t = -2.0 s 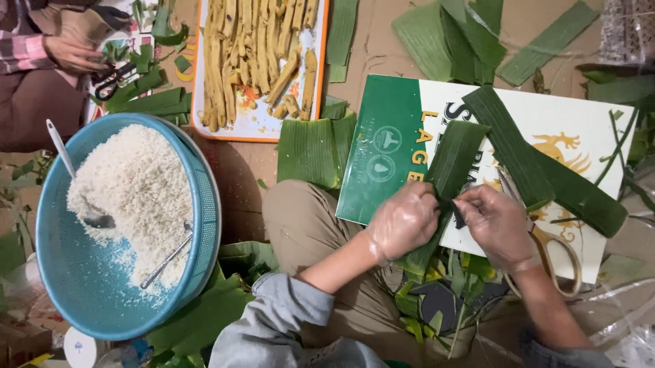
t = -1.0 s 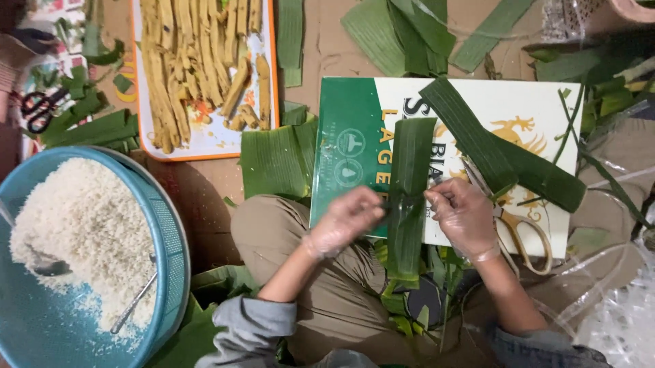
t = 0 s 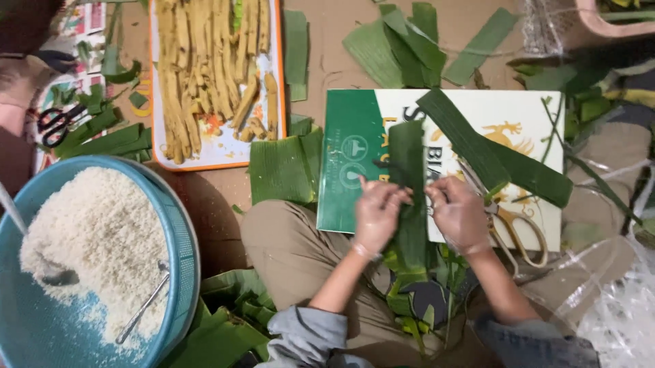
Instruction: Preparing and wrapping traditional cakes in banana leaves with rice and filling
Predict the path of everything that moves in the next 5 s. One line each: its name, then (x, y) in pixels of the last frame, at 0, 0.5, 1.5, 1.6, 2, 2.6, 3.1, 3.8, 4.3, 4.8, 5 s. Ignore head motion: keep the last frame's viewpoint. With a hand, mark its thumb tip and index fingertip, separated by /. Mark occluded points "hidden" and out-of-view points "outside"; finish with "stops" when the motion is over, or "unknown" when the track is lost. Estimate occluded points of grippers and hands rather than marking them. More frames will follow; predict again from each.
banana leaf wrapped rice cake roll: (410, 194) (411, 193) (412, 192) (412, 193) (410, 190) (409, 186) (412, 246) (425, 255) (434, 247) stops
gold-handled scissors: (497, 213) (497, 213) (497, 213) (497, 213) (497, 213) (497, 213) (497, 213) (499, 223) (510, 297) (499, 275) (508, 279)
thin banana leaf tie: (407, 182) (416, 185) (414, 192) (414, 195) (414, 191) (408, 188) hidden hidden hidden hidden hidden
left hand: (403, 195)/(402, 195) (408, 194)/(403, 193) (404, 197)/(410, 196) (404, 196)/(410, 197) (411, 202)/(408, 200) (412, 227)/(391, 181) (415, 246)/(423, 194) (436, 267)/(449, 231) (449, 269)/(458, 231) (442, 265)/(450, 236) (443, 266)/(443, 244)
right hand: (428, 190)/(430, 191) (426, 194)/(432, 191) (415, 198)/(418, 193) (413, 202)/(417, 195) (420, 199)/(414, 199) (396, 159)/(416, 128) (402, 261)/(407, 233) (517, 270)/(519, 234) (497, 332)/(494, 258) (481, 309)/(499, 239) (503, 307)/(508, 248)

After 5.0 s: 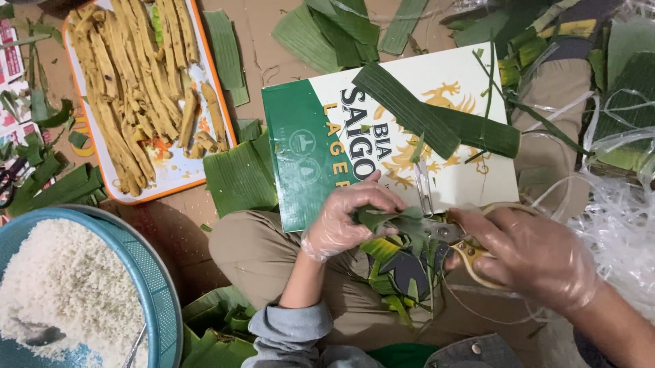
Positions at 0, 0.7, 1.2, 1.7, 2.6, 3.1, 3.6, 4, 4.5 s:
banana leaf wrapped rice cake roll: (383, 221) (381, 227) (382, 228) (377, 228) (371, 214) (365, 208) stops
gold-handled scissors: (458, 237) (422, 178) (407, 169) stops
banana leaf strip: (407, 110) (407, 110) (407, 110) (407, 110) (407, 110) (407, 110) (392, 110) (401, 116) (404, 137)
small banana leaf offcut: (407, 223) (403, 173) (391, 171) stops
left hand: (394, 239)/(389, 217) (405, 233)/(390, 201) (408, 235)/(393, 205) (401, 229)/(380, 200) (364, 227)/(381, 199) (359, 212)/(377, 195) (365, 221)/(366, 200) (371, 219)/(362, 203) (368, 214)/(359, 198)
right hand: (460, 264)/(457, 207) (434, 209)/(431, 177) (400, 238)/(386, 209) (407, 229)/(395, 205) (379, 217)/(378, 197) (373, 226)/(355, 206) (396, 136)/(416, 133) (412, 125)/(421, 121) (427, 143)/(432, 135)

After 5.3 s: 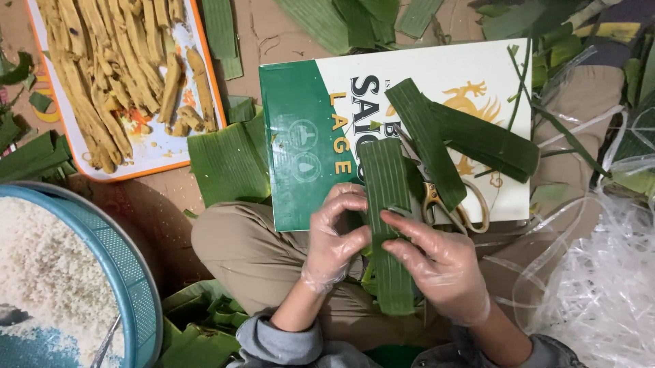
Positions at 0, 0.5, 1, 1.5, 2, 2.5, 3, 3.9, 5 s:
banana leaf wrapped rice cake roll: (364, 219) (382, 216) (385, 232) (384, 201) (391, 203) (392, 207) (391, 208) (388, 219) (411, 207)
banana leaf strip: (389, 225) (391, 205) (389, 234) hidden hidden hidden hidden hidden hidden
second banana leaf strip: (427, 143) (427, 143) (427, 143) (402, 212) (400, 212) (401, 216) (391, 207) (391, 220) (424, 213)
left hand: (371, 236)/(368, 212) (381, 239)/(370, 210) (401, 234)/(399, 215) (377, 225)/(405, 196) (381, 228)/(411, 211) (382, 231)/(409, 213) (380, 232)/(406, 209) (391, 246)/(412, 196) (433, 210)/(428, 192)
right hand: (390, 253)/(387, 218) (378, 248)/(376, 211) (414, 198)/(416, 175) (425, 230)/(422, 197) (417, 252)/(408, 217) (418, 260)/(393, 211) (417, 252)/(389, 208) (391, 228)/(386, 188) (495, 249)/(508, 242)

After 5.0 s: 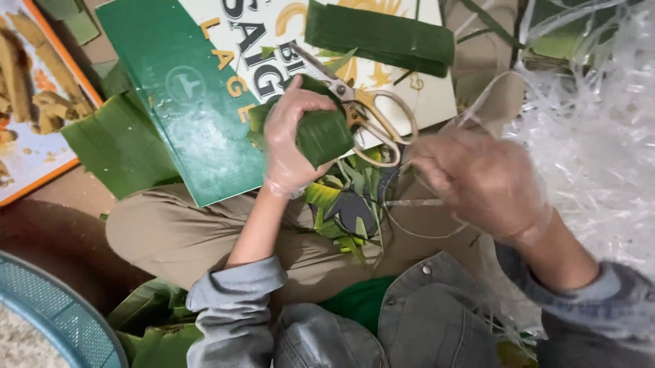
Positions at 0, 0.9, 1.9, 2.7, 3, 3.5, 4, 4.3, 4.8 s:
banana leaf wrapped rice cake roll: (320, 135) (315, 137) (301, 133) (307, 134) (316, 132) (340, 139) (319, 135) (255, 138) (319, 120)
second banana leaf strip: (323, 136) (318, 138) (303, 134) (308, 135) (317, 133) (342, 140) (321, 137) (321, 130) (320, 120)
clear plastic string: (420, 164) (393, 77) (594, 127) (304, 92) (324, 89) (310, 105) (342, 103) (304, 138) (345, 111)
left hand: (347, 132)/(330, 111) (351, 155)/(326, 101) (332, 141)/(316, 109) (342, 152)/(303, 74) (345, 144)/(323, 100) (333, 151)/(336, 110) (344, 136)/(318, 105) (350, 122)/(327, 105) (348, 124)/(316, 90)
right hand: (421, 154)/(431, 141) (383, 95)/(381, 84) (594, 104)/(580, 78) (342, 83)/(317, 80) (363, 93)/(336, 84) (299, 96)/(330, 91) (362, 145)/(367, 122) (289, 108)/(281, 100) (354, 119)/(349, 90)

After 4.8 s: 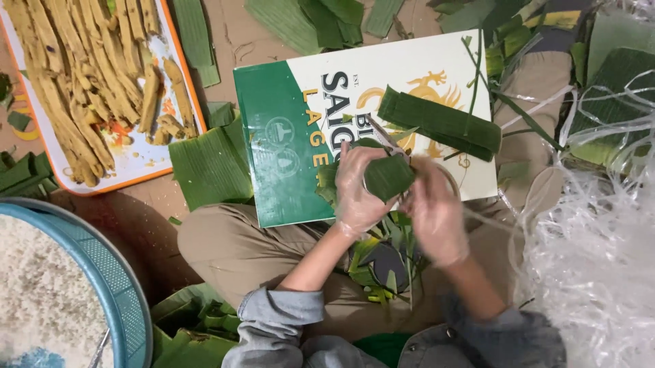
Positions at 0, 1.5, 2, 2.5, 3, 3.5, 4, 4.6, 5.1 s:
banana leaf wrapped rice cake roll: (386, 177) (379, 211) (389, 202) (385, 213) (385, 210) (370, 210) (380, 210) stops
clear plastic string: (411, 174) (377, 196) (382, 229) (378, 244) (383, 231) (379, 197) (395, 234) (384, 212) (386, 199)
left hand: (409, 184)/(389, 154) (376, 214)/(383, 210) (415, 240)/(402, 212) (359, 204)/(369, 204) (365, 203)/(373, 207) (375, 222)/(376, 206) (352, 219)/(358, 213) (376, 219)/(378, 217) (379, 221)/(384, 220)
right hand: (419, 181)/(419, 159) (372, 204)/(372, 196) (373, 209)/(369, 214) (373, 241)/(365, 250) (390, 214)/(389, 219) (376, 200)/(378, 203) (431, 244)/(437, 223) (378, 216)/(384, 215) (373, 205)/(377, 201)

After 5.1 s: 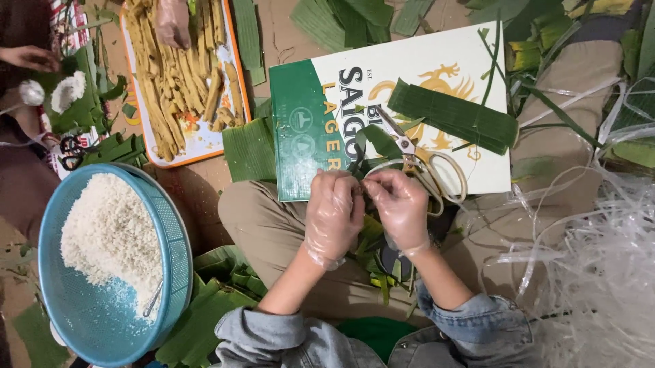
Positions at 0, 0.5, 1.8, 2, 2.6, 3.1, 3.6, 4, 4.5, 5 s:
banana leaf wrapped rice cake roll: (366, 182) (371, 177) (375, 179) (375, 177) (373, 175) (371, 176) (371, 171) (363, 172) (352, 164) (351, 169)
gold-handled scissors: (413, 155) (413, 155) (413, 155) (413, 155) (413, 155) (413, 155) (413, 155) (435, 142) (438, 123) (438, 110)
clear plastic string: (370, 174) (368, 181) (367, 196) (368, 199) (364, 203) (360, 201) (365, 194) (354, 192) (354, 195) (326, 220)
left hand: (358, 191)/(357, 188) (357, 190)/(355, 186) (370, 200)/(367, 188) (370, 202)/(370, 192) (361, 204)/(360, 193) (355, 205)/(355, 194) (328, 185)/(332, 181) (301, 174)/(319, 164) (345, 196)/(351, 172) (327, 225)/(329, 218)
right hand: (363, 182)/(367, 178) (367, 195)/(365, 189) (371, 195)/(367, 193) (368, 193)/(362, 193) (366, 193)/(364, 194) (360, 194)/(358, 198) (399, 203)/(399, 196) (442, 178)/(438, 156) (462, 153)/(452, 134) (428, 155)/(434, 134)

